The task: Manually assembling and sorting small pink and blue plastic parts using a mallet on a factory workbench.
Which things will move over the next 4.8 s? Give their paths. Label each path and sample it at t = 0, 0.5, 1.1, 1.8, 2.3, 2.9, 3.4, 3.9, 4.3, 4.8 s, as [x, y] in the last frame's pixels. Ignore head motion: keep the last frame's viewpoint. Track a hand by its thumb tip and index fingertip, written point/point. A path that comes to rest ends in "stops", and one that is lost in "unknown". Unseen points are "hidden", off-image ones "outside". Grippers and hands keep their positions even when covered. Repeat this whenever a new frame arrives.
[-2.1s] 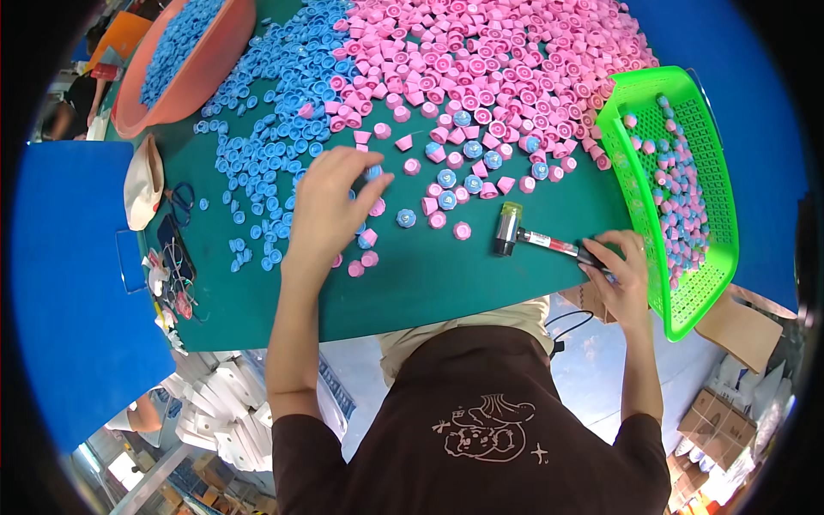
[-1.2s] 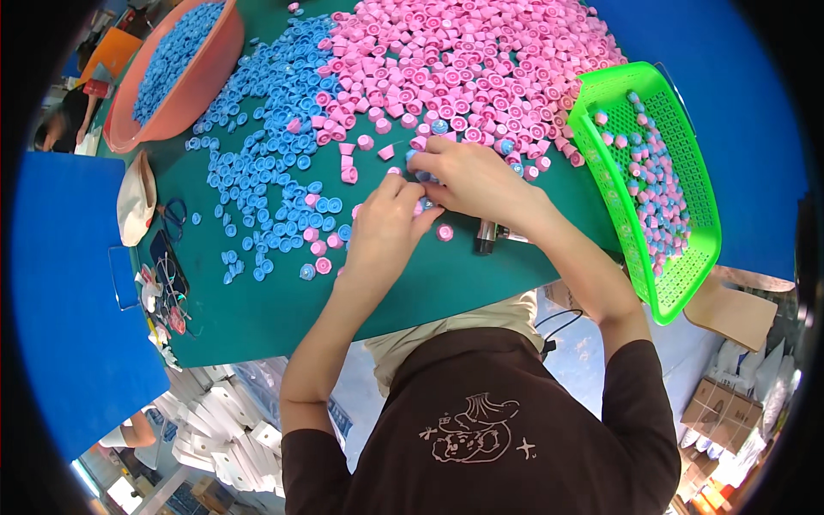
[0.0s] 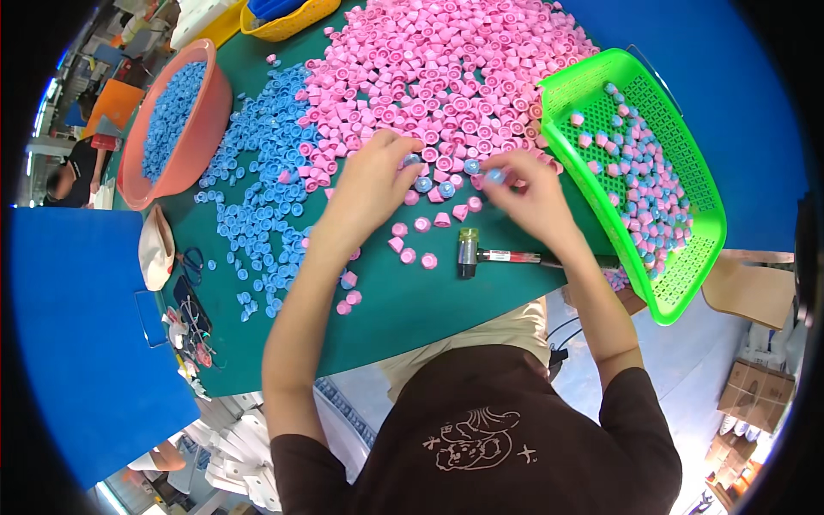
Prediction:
assembled pink and blue piece: [494, 176] [463, 160] hidden hidden hidden hidden hidden hidden hidden hidden
assembled pink and blue piece: hidden hidden hidden hidden [397, 205] [403, 206] [625, 134] hidden hidden hidden
assembled pink and blue piece: [310, 308] [310, 308] [310, 308] [310, 308] [310, 308] [310, 308] [309, 309] [346, 281] [652, 157] hidden
assembled pink and blue piece: [348, 280] [348, 280] [348, 280] [348, 280] [348, 280] [348, 280] [348, 280] [357, 270] [663, 157] hidden
left hand: [420, 167]/[421, 151] [415, 165]/[404, 153] [413, 170]/[405, 159] [411, 182]/[401, 171] [366, 160]/[365, 155] [293, 288]/[290, 280] [321, 307]/[312, 296] [364, 280]/[354, 266] [667, 178]/[658, 149] [320, 302]/[314, 294]
right hand: [487, 188]/[484, 171] [459, 167]/[464, 157] [443, 200]/[437, 180] [425, 200]/[426, 180] [545, 165]/[547, 140] [418, 212]/[400, 198] [610, 153]/[619, 127] [542, 227]/[541, 212] [515, 273]/[516, 263] [438, 246]/[432, 238]

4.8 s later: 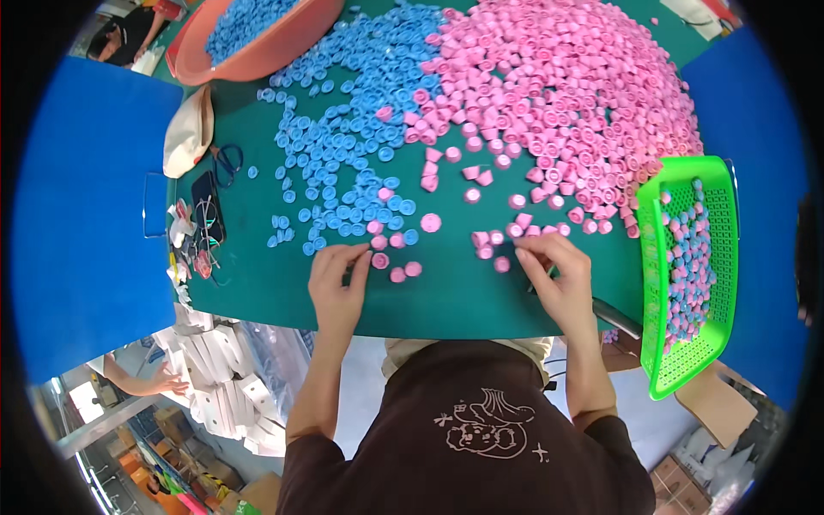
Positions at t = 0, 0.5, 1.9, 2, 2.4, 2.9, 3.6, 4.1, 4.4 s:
pink plastic cup: [385, 194] [385, 194] [407, 165] [413, 171] [419, 172] [412, 164] stops
pink plastic cup: hidden [495, 221] [429, 188] stops
left hand: [371, 256]/[368, 247] [384, 261]/[380, 250] [405, 175]/[400, 164] [411, 180]/[404, 171] [417, 176]/[411, 170] [410, 135]/[404, 130] [372, 138]/[367, 135] [371, 162]/[369, 150] [364, 149]/[356, 139]
right hand: [521, 256]/[519, 246] [500, 232]/[496, 221] [460, 220]/[457, 211] [467, 218]/[466, 209] [441, 169]/[435, 159] [443, 138]/[438, 123] [440, 131]/[441, 125] [594, 300]/[600, 287] [593, 319]/[605, 300]

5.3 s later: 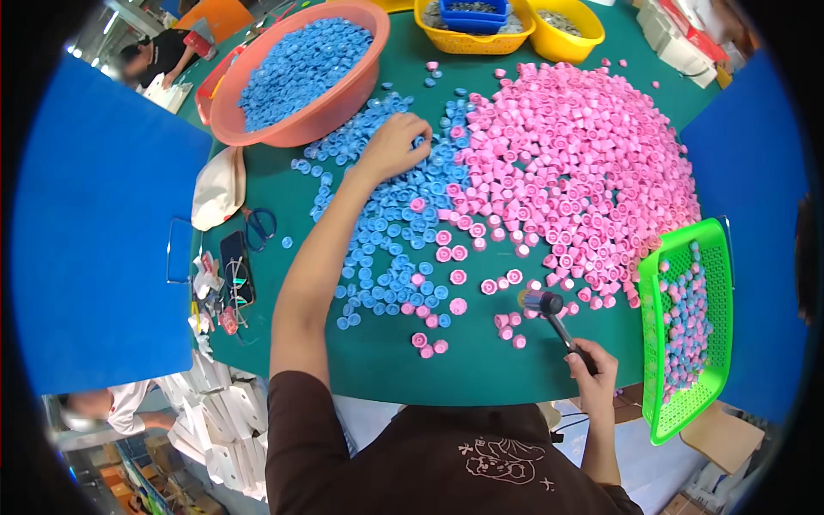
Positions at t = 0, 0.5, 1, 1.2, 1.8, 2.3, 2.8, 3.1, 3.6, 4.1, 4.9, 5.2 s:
small mallet with black handle: [560, 330] [566, 298] [583, 277] [601, 275] [565, 291] [541, 305] [515, 298] [498, 294] [559, 273] [552, 291] [551, 293] [544, 297]
blue plastic cap: hidden hidden [367, 258] [372, 258] [410, 260] [458, 273] stops
left hand: [426, 148]/[421, 141] [386, 225]/[382, 209] [345, 255]/[341, 247] [369, 266]/[363, 254] [412, 271]/[407, 255] [458, 281]/[454, 268] [458, 284]/[452, 265] [378, 276]/[368, 264] [380, 249]/[370, 243] [396, 244]/[390, 237] [424, 264]/[417, 256] [420, 264]/[408, 259]
right hand: [568, 355]/[572, 342] [574, 328]/[573, 314] [580, 324]/[578, 304] [592, 321]/[591, 298] [567, 336]/[571, 311] [552, 343]/[555, 320] [543, 339]/[542, 308] [536, 333]/[526, 300] [562, 327]/[568, 298] [559, 340]/[566, 311] [556, 343]/[562, 313] [552, 345]/[558, 314]

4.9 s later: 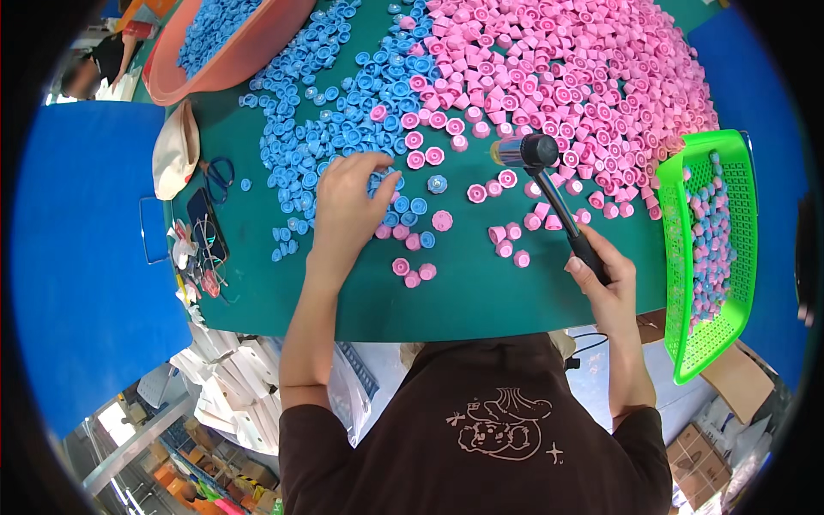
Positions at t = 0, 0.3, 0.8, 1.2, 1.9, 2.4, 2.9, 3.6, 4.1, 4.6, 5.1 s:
small mallet with black handle: [556, 201] [549, 206] [537, 210] [474, 180] [525, 170] [522, 182] [490, 176] [540, 162] [538, 167] [575, 179] [562, 211]
blue plastic cap: hidden [384, 172] [417, 158] stops
blue plastic cap: hidden hidden hidden hidden [302, 186] [435, 153] stops
blue plastic cap: hidden hidden hidden hidden hidden hidden hidden [313, 141] [405, 133] [470, 239] [478, 193]
left hand: [398, 177]/[388, 169] [394, 178]/[379, 174] [421, 170]/[412, 131] [336, 180]/[318, 160] [321, 192]/[307, 180] [437, 166]/[429, 151] [327, 159]/[317, 148] [317, 149]/[310, 136] [416, 150]/[406, 122] [466, 249]/[465, 230] [475, 207]/[467, 189]
right hand: [566, 263]/[572, 225] [562, 265]/[567, 227] [554, 267]/[558, 230] [526, 230]/[503, 191] [552, 226]/[548, 186] [554, 236]/[551, 197] [543, 223]/[525, 182] [565, 219]/[561, 180] [568, 226]/[567, 183] [592, 239]/[595, 196] [584, 262]/[586, 223]

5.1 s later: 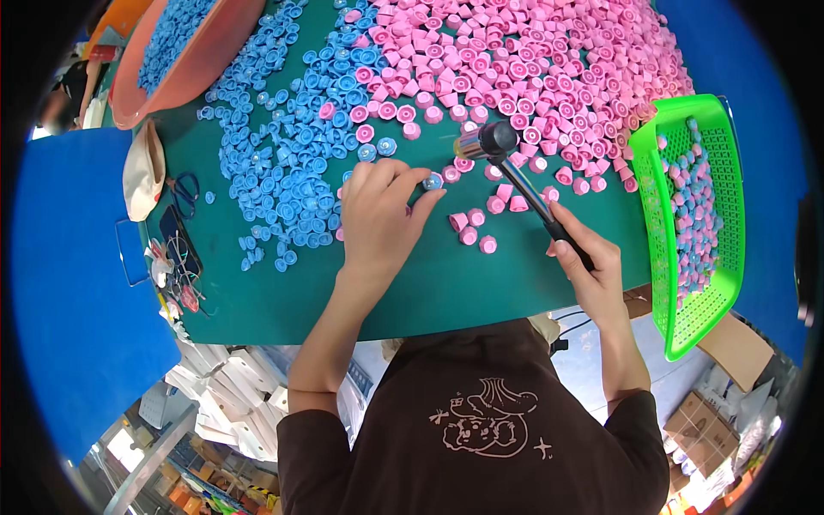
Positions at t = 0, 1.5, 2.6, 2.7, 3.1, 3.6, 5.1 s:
small mallet with black handle: [527, 191] [533, 175] [527, 191] [540, 197] [548, 180] [536, 177] [472, 115]
blue plastic cap: hidden [247, 148] [463, 161] stops
blue plastic cap: hidden hidden hidden hidden hidden [284, 112] [414, 112]
left hand: [436, 196]/[425, 178] [258, 153]/[245, 144] [465, 178]/[459, 153] [444, 176]/[435, 145] [246, 146]/[239, 140] [285, 116]/[278, 103] [253, 107]/[249, 100]
right hand: [555, 242]/[554, 201] [560, 231]/[561, 187] [560, 246]/[557, 206] [564, 248]/[561, 207] [570, 235]/[571, 193] [560, 237]/[561, 195] [523, 169]/[510, 126]

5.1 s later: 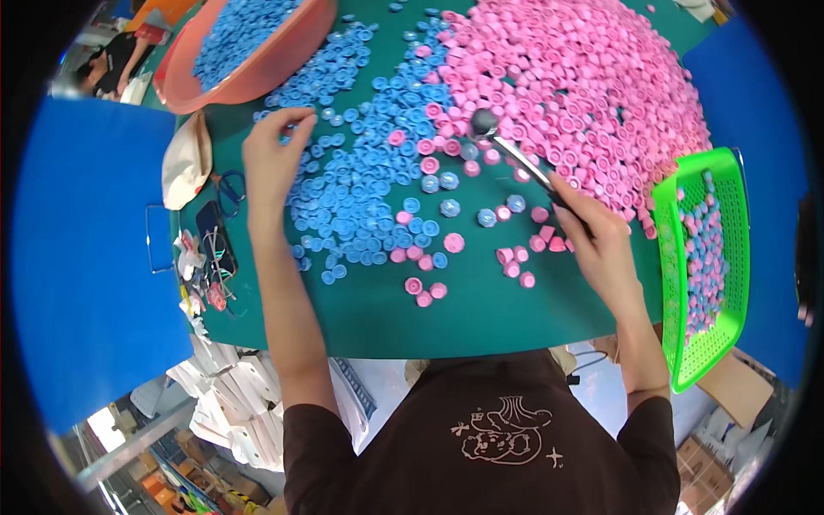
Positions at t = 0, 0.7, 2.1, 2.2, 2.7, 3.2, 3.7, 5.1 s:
small mallet with black handle: [525, 162] [530, 166] [520, 144] [524, 143] [529, 162] [515, 166] [524, 137] [494, 166]
blue plastic cap: hidden hidden hidden hidden [327, 112] [327, 112] [327, 112] [438, 146]
left hand: [319, 121]/[314, 113] [438, 154]/[436, 134] [335, 121]/[331, 113] [390, 136]/[388, 123] [447, 152]/[443, 134] [438, 151]/[434, 130] [323, 109]/[313, 105] [414, 152]/[406, 130]
right hand: [564, 214]/[557, 175] [563, 223]/[560, 183] [556, 199]/[550, 158] [557, 199]/[552, 157] [561, 215]/[558, 176] [552, 220]/[544, 180] [560, 206]/[555, 163] [534, 215]/[524, 175]

